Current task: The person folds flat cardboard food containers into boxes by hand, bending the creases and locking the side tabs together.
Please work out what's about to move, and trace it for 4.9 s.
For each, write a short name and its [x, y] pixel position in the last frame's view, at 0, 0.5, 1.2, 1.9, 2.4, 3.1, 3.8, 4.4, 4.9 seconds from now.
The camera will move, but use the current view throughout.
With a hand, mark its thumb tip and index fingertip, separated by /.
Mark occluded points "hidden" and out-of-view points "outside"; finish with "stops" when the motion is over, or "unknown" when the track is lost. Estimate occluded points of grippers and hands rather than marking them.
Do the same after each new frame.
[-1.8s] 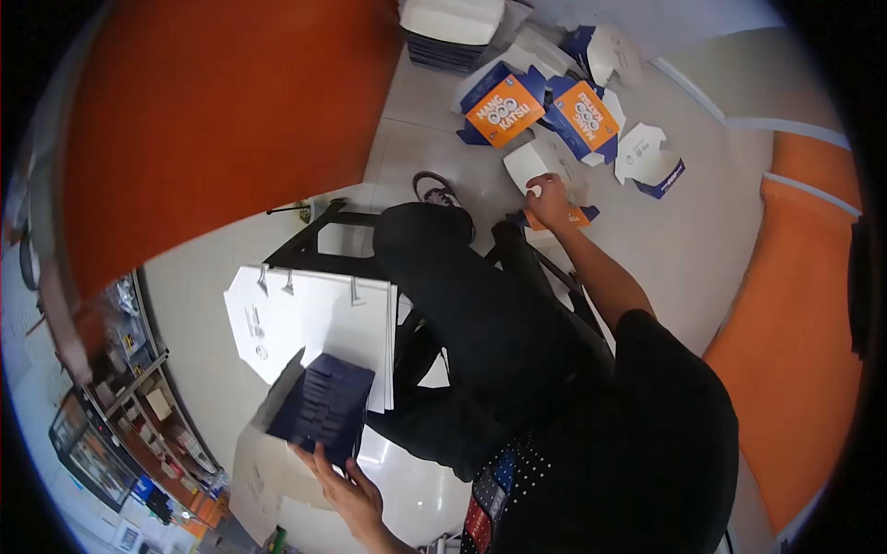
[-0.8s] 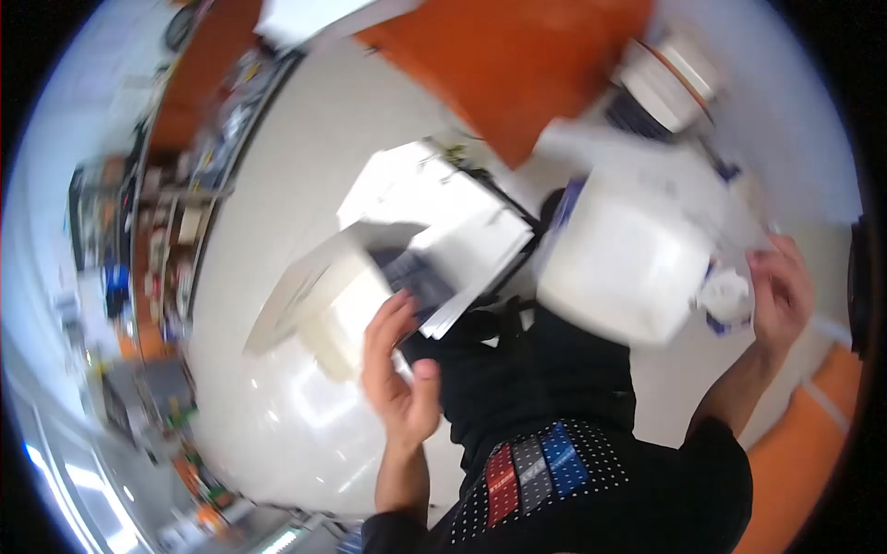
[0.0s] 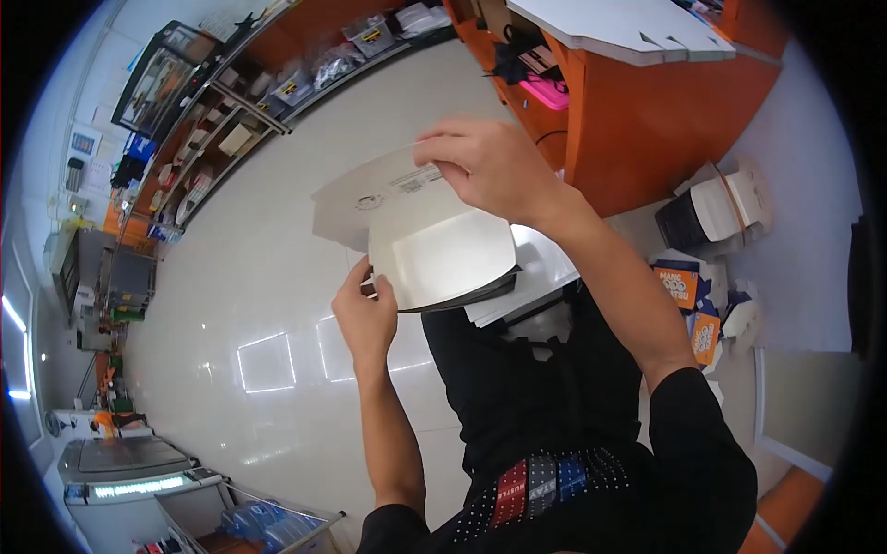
stack of nested navy food boxes: [464, 296] [509, 274] [510, 261] [504, 257] [492, 224] [432, 281] [443, 276] [435, 209] [454, 308]
orange and navy food box: [437, 235] [440, 233] [437, 228] [442, 232] [440, 246] [383, 279] [395, 273] [432, 214] hidden
orange and navy food box: [675, 285] [675, 285] [675, 285] [675, 285] [675, 285] [675, 285] [697, 265] [578, 256] [441, 229]
left hand: [380, 277]/[368, 257] [475, 269]/[503, 248] [473, 297]/[499, 274] [474, 259]/[485, 238] [373, 263]/[361, 245] [357, 263]/[336, 252] [364, 271]/[332, 255] [484, 291]/[456, 260] [356, 223]/[344, 215]
right hand: [448, 160]/[429, 158] [515, 257]/[515, 247] [506, 258]/[502, 235] [506, 269]/[506, 255] [494, 250]/[498, 246] [652, 275]/[651, 276] [709, 272]/[710, 269] [686, 273]/[645, 217] [518, 292]/[523, 277]

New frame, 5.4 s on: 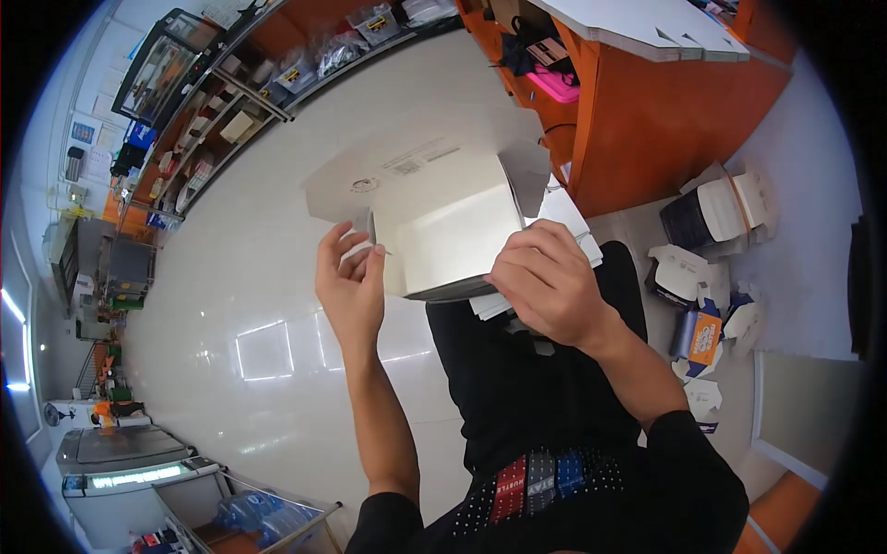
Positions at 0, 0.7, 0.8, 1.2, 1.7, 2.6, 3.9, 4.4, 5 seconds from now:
stack of nested navy food boxes: [455, 291] [526, 251] [531, 246] [515, 256] [502, 259] [504, 267] [521, 250] [541, 204] [532, 176]
orange and navy food box: [437, 222] [449, 211] [445, 204] [433, 211] [427, 211] [425, 212] [456, 233] [460, 242] [465, 240]
left hand: [376, 249]/[350, 225] [515, 241]/[500, 199] [513, 238]/[498, 190] [491, 230]/[481, 188] [485, 244]/[459, 188] [486, 244]/[482, 193] [512, 299]/[515, 273] [401, 276]/[383, 245] [406, 269]/[392, 250]
right hand: [503, 282]/[502, 275] [481, 325]/[483, 320] [490, 323]/[494, 320] [513, 246]/[525, 234] [495, 239]/[504, 219] [505, 231]/[506, 217] [525, 283]/[524, 273] [541, 242]/[546, 244] [531, 218]/[535, 207]

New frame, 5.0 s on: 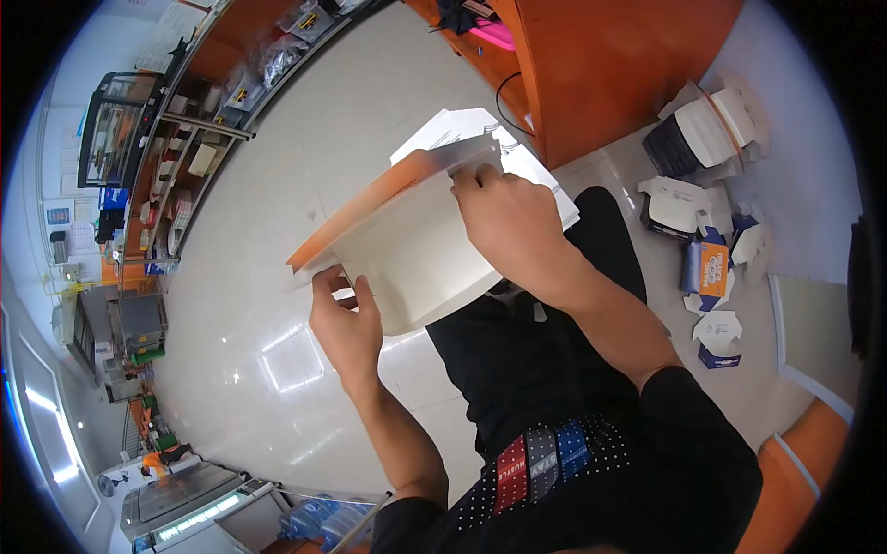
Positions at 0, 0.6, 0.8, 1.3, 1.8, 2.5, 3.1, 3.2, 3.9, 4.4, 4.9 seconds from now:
stack of nested navy food boxes: [464, 155] [485, 288] [472, 295] [429, 265] [410, 273] [375, 281] [364, 297] [375, 295] [497, 280] [498, 268] [506, 265]
orange and navy food box: [409, 242] [409, 250] [417, 246] [359, 281] [330, 281] [368, 275] hidden hidden hidden hidden hidden
orange and navy food box: [672, 206] [672, 206] [672, 206] [672, 206] [676, 211] [444, 223] [393, 242] [394, 249] [390, 238] [409, 224] [420, 210]
left hand: [359, 286]/[343, 269] [357, 286]/[341, 262] [358, 283]/[334, 263] [359, 300]/[341, 291] [348, 310]/[327, 305] [372, 299]/[343, 275] [374, 315]/[362, 286] [371, 319]/[364, 291] [446, 258]/[462, 215] [447, 228]/[465, 208] [447, 225]/[480, 210]
right hand: [470, 204]/[473, 189] [469, 199]/[476, 200] [459, 201]/[476, 202] [642, 247]/[644, 245] [656, 233]/[653, 233] [523, 323]/[476, 321] [442, 330]/[415, 326] [445, 332]/[414, 329] [489, 238]/[476, 198] [485, 208]/[478, 182] [490, 190]/[487, 178]

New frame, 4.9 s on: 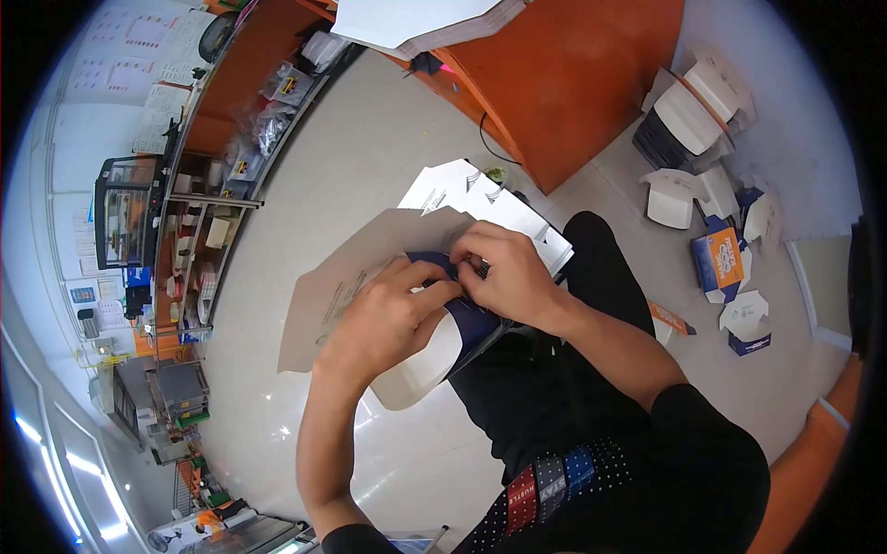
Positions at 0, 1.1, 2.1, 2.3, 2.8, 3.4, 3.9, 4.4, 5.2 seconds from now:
stack of nested navy food boxes: [488, 337] [474, 294] [439, 249] [416, 248] [474, 309] [417, 332] [507, 292] [380, 403] [456, 369]
orange and navy food box: [395, 312] [398, 307] [402, 332] [403, 330] [417, 324] [336, 332] [455, 302] [375, 397] hidden
orange and navy food box: [668, 323] [668, 323] [668, 323] [668, 323] [668, 323] [668, 312] [727, 231] [391, 433] [341, 367]
left hand: [427, 312]/[452, 294] [476, 349]/[477, 339] [373, 368]/[354, 354] [371, 372]/[359, 353] [370, 363]/[357, 349] [366, 357]/[353, 357] [485, 351]/[446, 335] [334, 384]/[321, 372] [456, 398]/[430, 374]
right hand: [464, 266]/[458, 256] [506, 333]/[498, 323] [449, 303]/[453, 288] [458, 297]/[461, 284] [501, 283]/[523, 283] [666, 307]/[663, 311] [719, 258]/[722, 248] [542, 503]/[547, 523] [474, 361]/[444, 311]

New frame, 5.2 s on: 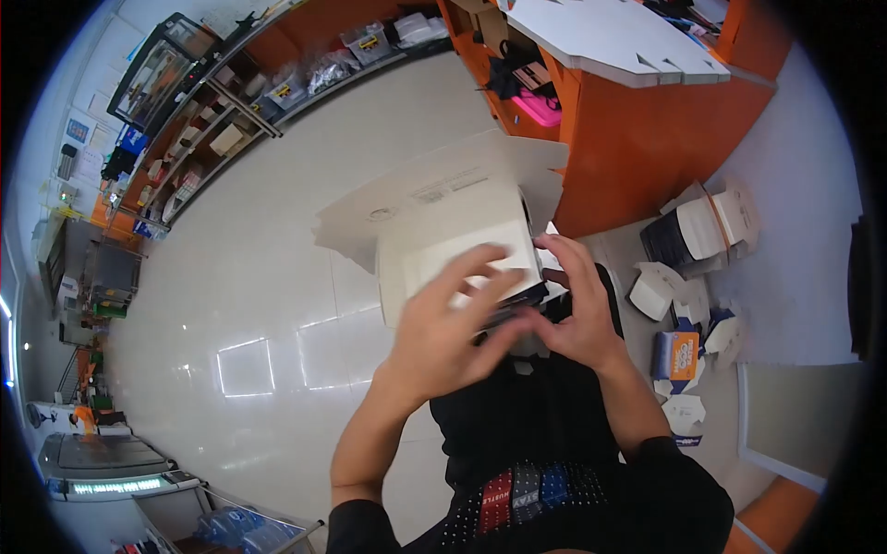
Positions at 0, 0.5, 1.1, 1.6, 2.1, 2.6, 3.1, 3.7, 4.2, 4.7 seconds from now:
stack of nested navy food boxes: [516, 302] [533, 298] [541, 266] [535, 262] [533, 303] [538, 255] [485, 323] [476, 286] [444, 305] [416, 321]
orange and navy food box: [443, 235] [488, 213] [495, 228] [513, 219] [504, 224] [523, 224] [487, 246] [425, 276] hidden hidden
orange and navy food box: [656, 291] [656, 291] [656, 291] [656, 291] [656, 291] [656, 291] [656, 291] [656, 291] [656, 291] [629, 314]
left hand: [516, 323]/[520, 281] [522, 290]/[534, 275] [518, 316]/[541, 296] [496, 245]/[522, 233] [501, 253]/[520, 247] [457, 254]/[448, 219] [388, 287]/[383, 262] [376, 289]/[366, 272] unknown
right hand: [522, 308]/[538, 240] [538, 279]/[530, 256] [554, 292]/[547, 284] [541, 269]/[541, 261] [535, 252]/[533, 246] [538, 251]/[550, 257] [541, 264]/[549, 265] [608, 261]/[607, 269] unknown

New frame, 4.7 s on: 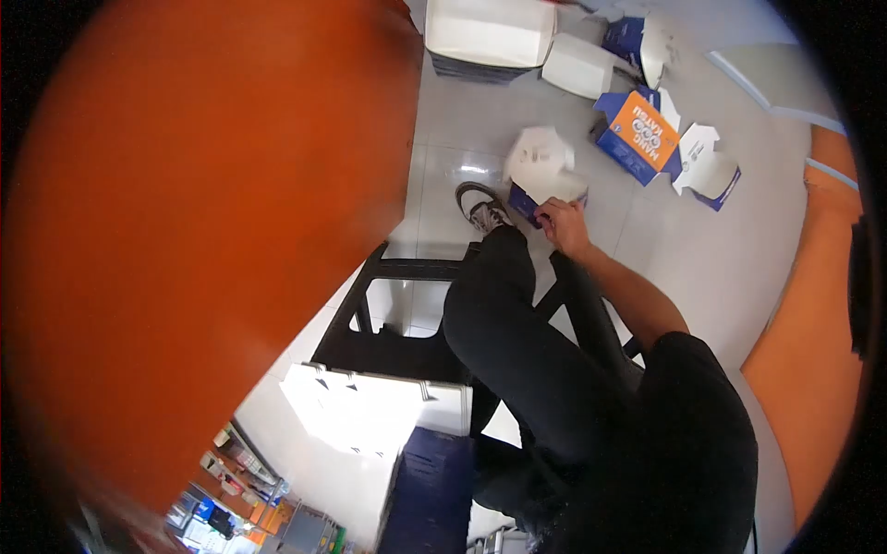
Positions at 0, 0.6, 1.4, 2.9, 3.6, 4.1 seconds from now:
stack of nested navy food boxes: [430, 492] outside outside outside outside outside
orange and navy food box: [546, 180] [504, 517] [375, 524] [380, 545] [367, 544] [362, 540]
right hand: [542, 223]/[541, 217] outside outside outside outside outside

